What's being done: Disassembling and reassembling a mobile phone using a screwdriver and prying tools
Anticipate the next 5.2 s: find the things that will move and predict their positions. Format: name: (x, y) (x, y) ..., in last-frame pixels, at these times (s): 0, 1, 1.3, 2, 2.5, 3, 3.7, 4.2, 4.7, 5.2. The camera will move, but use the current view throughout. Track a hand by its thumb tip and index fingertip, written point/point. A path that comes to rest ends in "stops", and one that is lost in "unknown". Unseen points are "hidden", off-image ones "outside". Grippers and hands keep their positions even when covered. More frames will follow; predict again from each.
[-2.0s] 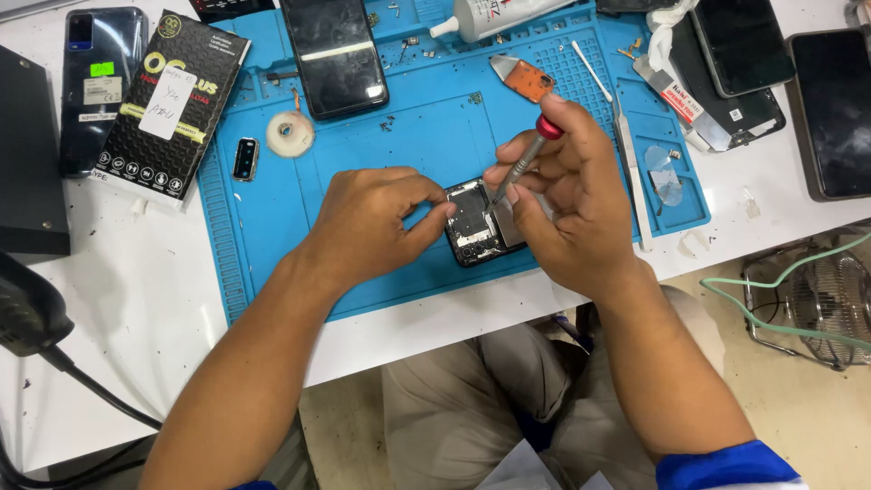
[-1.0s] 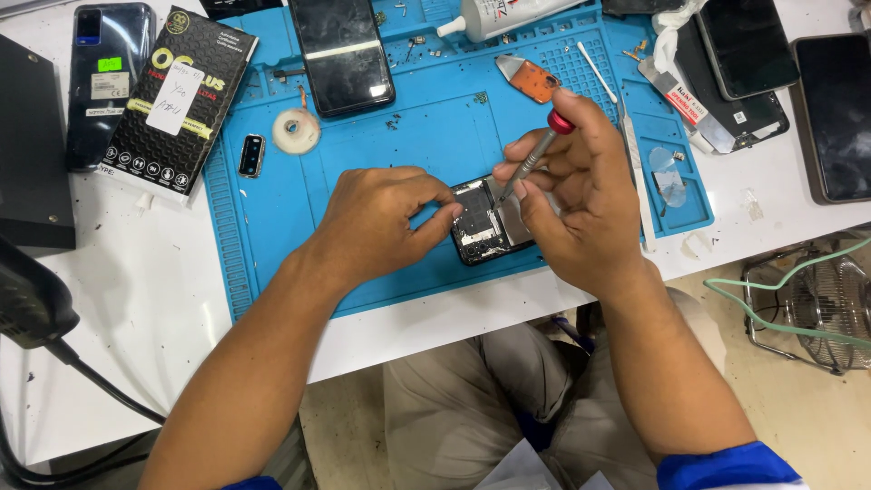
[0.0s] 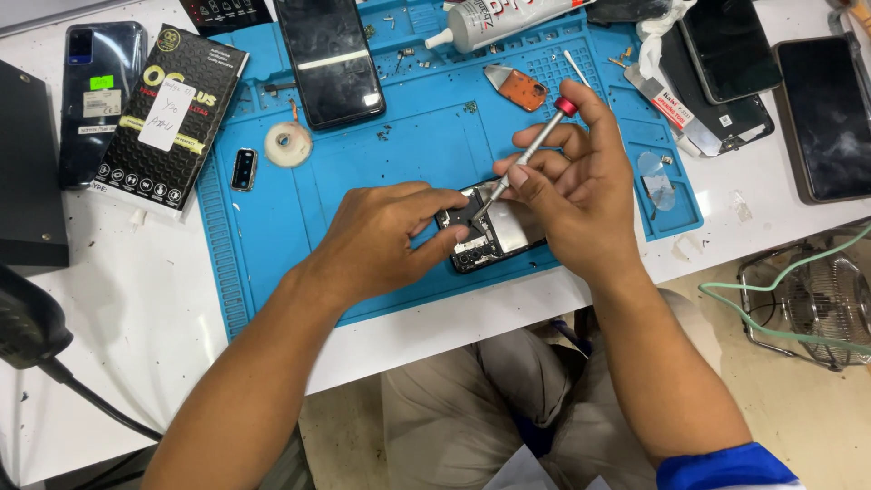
silver screwdriver with red cap: (524, 158) (416, 58) (418, 53) (437, 62) (516, 145) (530, 178) (528, 309) (512, 305) (502, 299) (531, 321)
white glue tube: (504, 18) (504, 18) outside hidden hidden hidden hidden hidden hidden hidden
small thin strip of tape: hidden (379, 146) (380, 145) (394, 156) (421, 175) (449, 195) (473, 216) (470, 213) (470, 217) (466, 227)
left hand: (462, 232)/(467, 202) (371, 137)/(389, 142) (366, 134)/(381, 128) (381, 136)/(397, 132) (436, 187)/(434, 209) (452, 205)/(455, 194) (466, 216)/(478, 203) (454, 217)/(466, 195) (461, 213)/(468, 199) (456, 229)/(462, 218)
right hand: (515, 168)/(563, 88) (461, 28)/outside (464, 13)/(459, 2) unknown

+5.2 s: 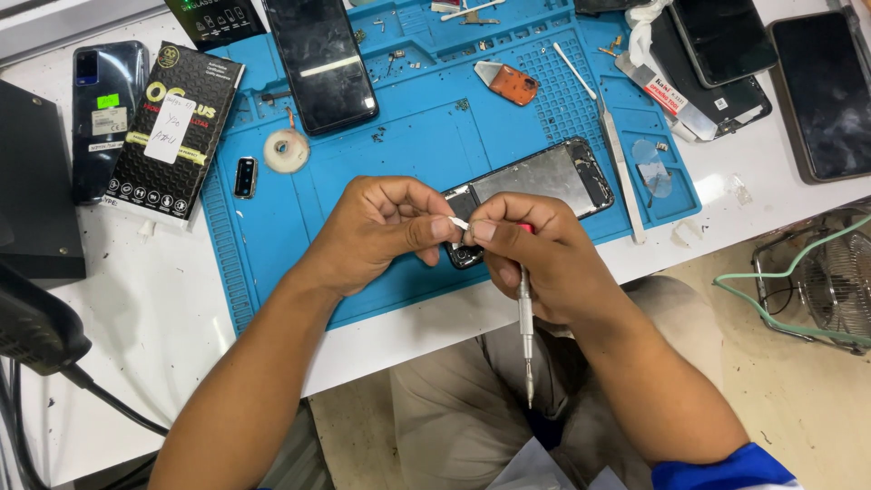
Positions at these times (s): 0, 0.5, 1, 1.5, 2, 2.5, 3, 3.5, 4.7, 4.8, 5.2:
silver screwdriver with red cap: (527, 313) (551, 311) (573, 299) (568, 294) (547, 301) (561, 207) (603, 176) (522, 201) (470, 210) (475, 205) (482, 200)
small thin strip of tape: (460, 223) (462, 221) (502, 194) (501, 191) (466, 209) (347, 161) (314, 206) hidden (306, 198) stops
left hand: (450, 226)/(456, 215) (449, 217)/(457, 210) (372, 139)/(380, 134) (384, 139)/(394, 121) (453, 201)/(467, 204) (330, 161)/(331, 163) (305, 205)/(297, 207) (427, 234)/(425, 184) (449, 273)/(457, 206) stops
right hand: (477, 226)/(468, 239) (479, 225)/(466, 234) (515, 197)/(498, 204) (510, 198)/(494, 206) (488, 208)/(476, 222) (591, 168)/(580, 145) (635, 147)/(669, 115) (537, 191)/(553, 161) (466, 225)/(470, 175) (468, 222)/(478, 168) (478, 218)/(486, 167)

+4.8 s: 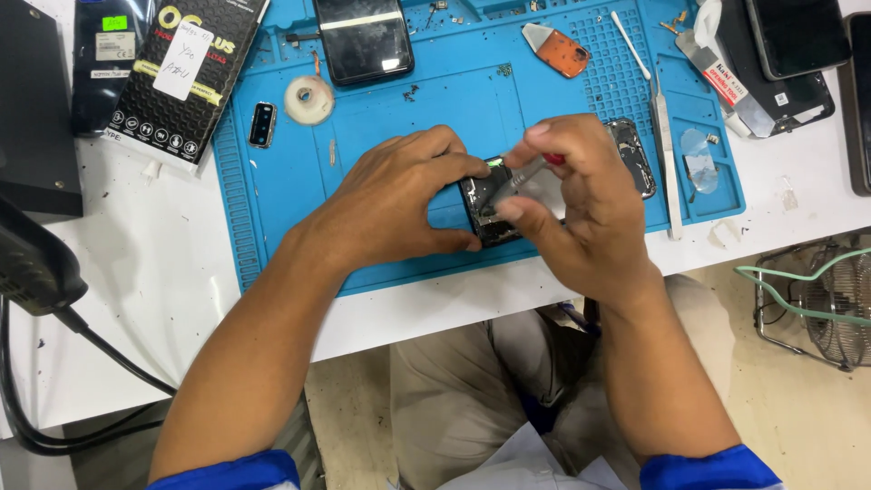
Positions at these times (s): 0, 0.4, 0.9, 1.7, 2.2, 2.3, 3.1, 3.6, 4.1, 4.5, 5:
silver screwdriver with red cap: (523, 177) (531, 173) (533, 176) (540, 172) (546, 172) (543, 172) (548, 159) (548, 165) (549, 165) (563, 147) (553, 158)
left hand: (475, 250)/(491, 173) (476, 249)/(492, 177) (476, 248)/(490, 175) (477, 246)/(489, 174) (478, 230)/(484, 193) (473, 224)/(481, 198) (459, 196)/(474, 195) (462, 187)/(473, 185) (469, 199)/(475, 197) (458, 173)/(456, 180) (390, 103)/(406, 97)
right hand: (511, 195)/(534, 136) (522, 192)/(542, 136) (528, 197)/(548, 135) (523, 196)/(564, 119) (537, 188)/(581, 120) (534, 189)/(573, 120) (540, 171)/(592, 101) (546, 164)/(587, 118) (551, 159)/(592, 117) (574, 142)/(635, 114) (544, 166)/(595, 115)

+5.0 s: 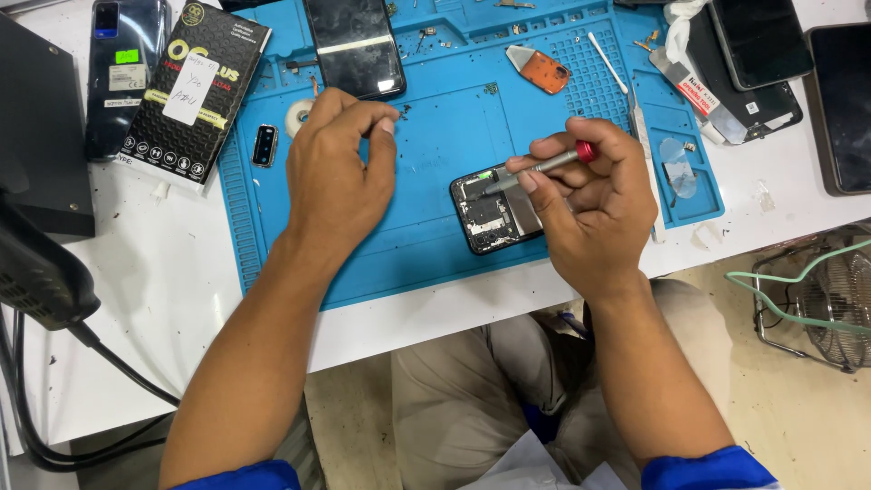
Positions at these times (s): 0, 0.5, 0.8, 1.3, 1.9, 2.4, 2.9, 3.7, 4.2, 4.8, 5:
silver screwdriver with red cap: (536, 170) (528, 175) (498, 175) (493, 163) (481, 154) (489, 149) (494, 150) (500, 151) stops
left hand: (384, 124)/(399, 117) (374, 122)/(381, 109) (394, 113)/(401, 101) (409, 123)/(413, 91) (434, 140)/(439, 112) (440, 151)/(447, 125) (442, 159)/(448, 139) (446, 181)/(455, 168) (439, 185)/(451, 180) (441, 192)/(454, 187) (441, 193)/(453, 189)
right hand: (529, 177)/(572, 130) (522, 182)/(555, 137) (490, 180)/(519, 128) (480, 175)/(492, 132) (461, 178)/(470, 124) (485, 166)/(492, 112) (473, 174)/(496, 111) (488, 171)/(508, 103) (486, 174)/(510, 101) (495, 171)/(524, 99) (494, 173)/(519, 103)

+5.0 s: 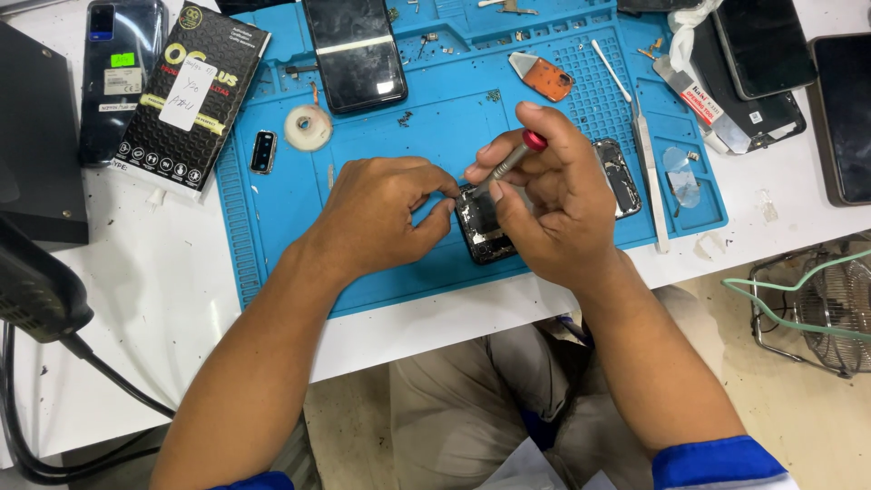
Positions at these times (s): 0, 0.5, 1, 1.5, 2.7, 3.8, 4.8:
silver screwdriver with red cap: (508, 163) (524, 144) (520, 146) (501, 158) (484, 153) (496, 153) (505, 151)
left hand: (442, 203)/(454, 199) (454, 214)/(464, 209) (419, 162)/(429, 157) (387, 140)/(390, 132) (446, 158)/(449, 131) (446, 169)/(454, 150) (455, 192)/(456, 186)
right hand: (497, 185)/(523, 116) (513, 161)/(558, 79) (509, 157)/(551, 86) (482, 174)/(509, 117) (480, 166)/(480, 114) (496, 168)/(506, 109) (485, 176)/(514, 105)

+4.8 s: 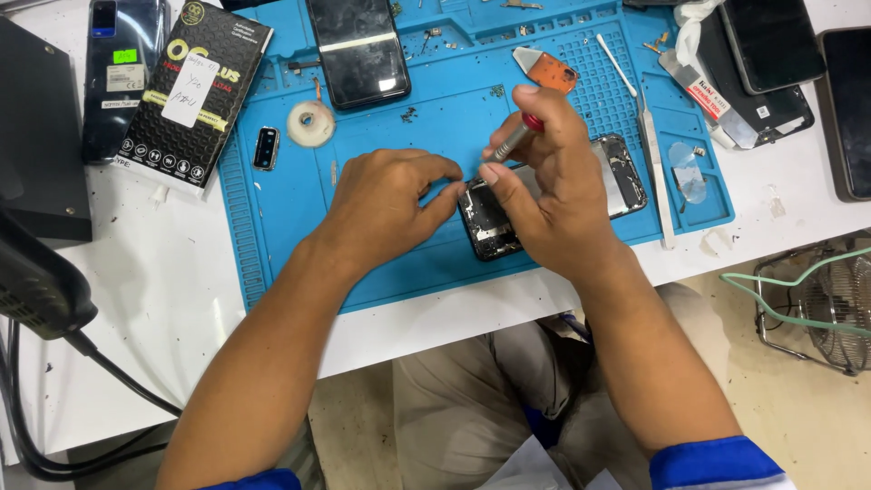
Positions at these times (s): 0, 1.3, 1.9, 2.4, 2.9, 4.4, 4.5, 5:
silver screwdriver with red cap: (509, 146) (508, 142) (520, 135) (521, 135) (521, 136) (563, 120) (560, 123) (521, 144)
left hand: (457, 188)/(459, 182) (448, 178)/(454, 192) (450, 187)/(461, 188) (449, 185)/(460, 183) (448, 182)/(459, 181) (398, 113)/(400, 126) (397, 112)/(399, 127) (412, 113)/(414, 114)
right hand: (488, 171)/(518, 98) (497, 163)/(525, 89) (511, 147)/(557, 62) (513, 143)/(572, 61) (508, 141)/(559, 68) (547, 136)/(598, 57) (544, 140)/(590, 63) (513, 150)/(516, 109)

